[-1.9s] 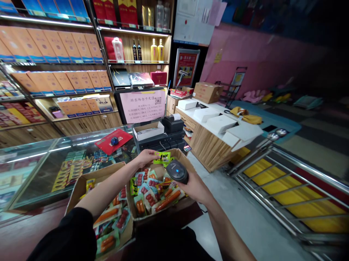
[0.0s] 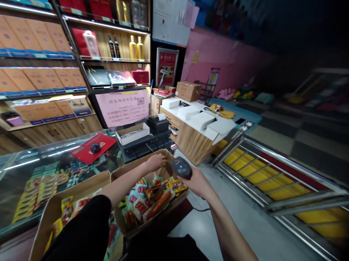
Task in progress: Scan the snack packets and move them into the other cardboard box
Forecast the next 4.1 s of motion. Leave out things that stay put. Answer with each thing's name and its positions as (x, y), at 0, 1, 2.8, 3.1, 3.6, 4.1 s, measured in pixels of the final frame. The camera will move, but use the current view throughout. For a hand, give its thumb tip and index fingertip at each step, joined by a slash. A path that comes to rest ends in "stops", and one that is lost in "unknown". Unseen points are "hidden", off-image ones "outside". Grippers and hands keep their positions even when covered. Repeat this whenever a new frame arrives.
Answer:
black handheld barcode scanner: (182, 168) (173, 173) (164, 165) (176, 168) (183, 172) (180, 171)
right hand: (179, 176)/(179, 168) (172, 183)/(172, 173) (163, 172)/(165, 167) (175, 177)/(175, 170) (181, 181)/(181, 172) (179, 180)/(178, 172)

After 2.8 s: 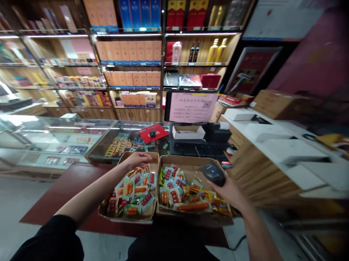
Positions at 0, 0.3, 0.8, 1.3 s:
black handheld barcode scanner: (213, 174) (227, 185) (236, 194) (233, 190)
left hand: (153, 159)/(151, 159) (195, 172)/(192, 170) (218, 206)/(217, 200) (217, 197)/(215, 191)
right hand: (209, 180)/(213, 177) (223, 192)/(225, 186) (230, 200)/(232, 192) (227, 197)/(229, 190)

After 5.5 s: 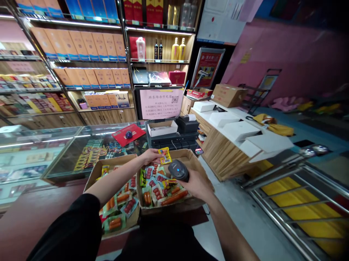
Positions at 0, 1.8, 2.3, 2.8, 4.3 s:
black handheld barcode scanner: (179, 171) (194, 167) (199, 172) (199, 171) hidden
small yellow snack packet: hidden (186, 181) (187, 180) (185, 166) (176, 160)
left hand: (167, 157)/(164, 155) (173, 167)/(171, 165) (188, 186)/(190, 180) (189, 173)/(187, 170) (174, 164)/(172, 161)
right hand: (176, 179)/(177, 168) (193, 174)/(195, 168) (196, 182)/(197, 173) (197, 179)/(197, 171) unknown

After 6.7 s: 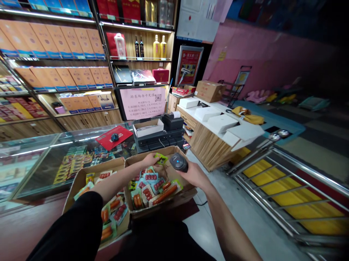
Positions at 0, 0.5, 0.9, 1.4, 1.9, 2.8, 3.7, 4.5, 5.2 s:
lime green snack packet: (161, 159) (162, 154) (161, 154) (110, 172) hidden hidden hidden hidden hidden
lime green snack packet: hidden hidden hidden hidden hidden (164, 165) (163, 158) (164, 158) hidden
left hand: (162, 159)/(163, 159) (161, 153)/(159, 153) (160, 152)/(159, 151) (107, 168)/(106, 170) (126, 165)/(126, 167) (168, 170)/(165, 168) (166, 158)/(161, 156) (165, 158)/(162, 156) (100, 165)/(99, 167)
right hand: (178, 170)/(179, 160) (175, 172)/(175, 165) (175, 172)/(176, 165) (173, 166)/(175, 162) (175, 167)/(176, 161) (181, 172)/(180, 160) (179, 177)/(179, 169) (177, 177)/(177, 168) (173, 168)/(176, 165)

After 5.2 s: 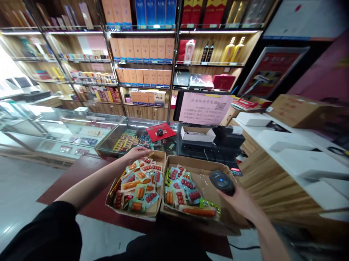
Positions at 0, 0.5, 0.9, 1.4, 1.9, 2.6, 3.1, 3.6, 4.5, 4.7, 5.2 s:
black handheld barcode scanner: (222, 183) (232, 190) (239, 198) (238, 199) (237, 200) (234, 198) (230, 189) (225, 186) (233, 196) (232, 196) (226, 185)
lime green snack packet: (209, 206) (209, 206) (209, 206) (215, 209) (215, 180) (213, 172) (171, 155) hidden hidden hidden hidden
long yellow sausage packet: (198, 212) (198, 212) (198, 212) (198, 212) (198, 212) (198, 212) (198, 212) (198, 212) (201, 211) (203, 203) (196, 170)
left hand: (152, 151)/(150, 152) (187, 163)/(183, 162) (210, 200)/(211, 196) (210, 207)/(216, 206) (215, 185)/(214, 181) (214, 174)/(213, 170) (172, 157)/(171, 153) (169, 161)/(167, 158) (202, 213)/(204, 212) (204, 204)/(208, 203) (202, 165)/(202, 172)
right hand: (218, 188)/(222, 187) (228, 197)/(230, 191) (235, 207)/(238, 198) unknown

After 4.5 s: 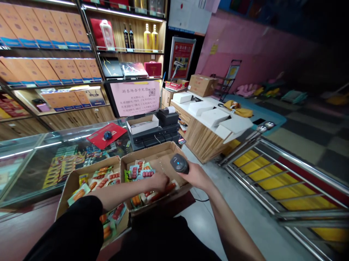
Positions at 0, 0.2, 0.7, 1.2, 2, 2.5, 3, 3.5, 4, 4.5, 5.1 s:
black handheld barcode scanner: (180, 164) (179, 164) (173, 159) (163, 156) (168, 156) (170, 157) (175, 165) (182, 163) (182, 165) (183, 167) (173, 159)
long yellow sausage packet: (165, 190) (165, 182) (149, 160) (143, 161) (83, 184) (83, 209) stops
blue sausage snack packet: (158, 181) (158, 181) (158, 181) (158, 181) (158, 181) (158, 181) (162, 180) (163, 157) (160, 158) (162, 156) (98, 185)
left hand: (166, 191)/(167, 189) (165, 183)/(168, 180) (152, 153)/(155, 158) (147, 157)/(145, 162) (89, 178)/(92, 179) (122, 168)/(123, 166) (157, 185)/(162, 180) (166, 160)/(162, 158) (166, 156)/(158, 155) (169, 156)/(163, 154) (102, 182)/(99, 181)
right hand: (179, 172)/(180, 163) (179, 172)/(180, 164) (172, 168)/(172, 161) (162, 164)/(162, 157) unknown

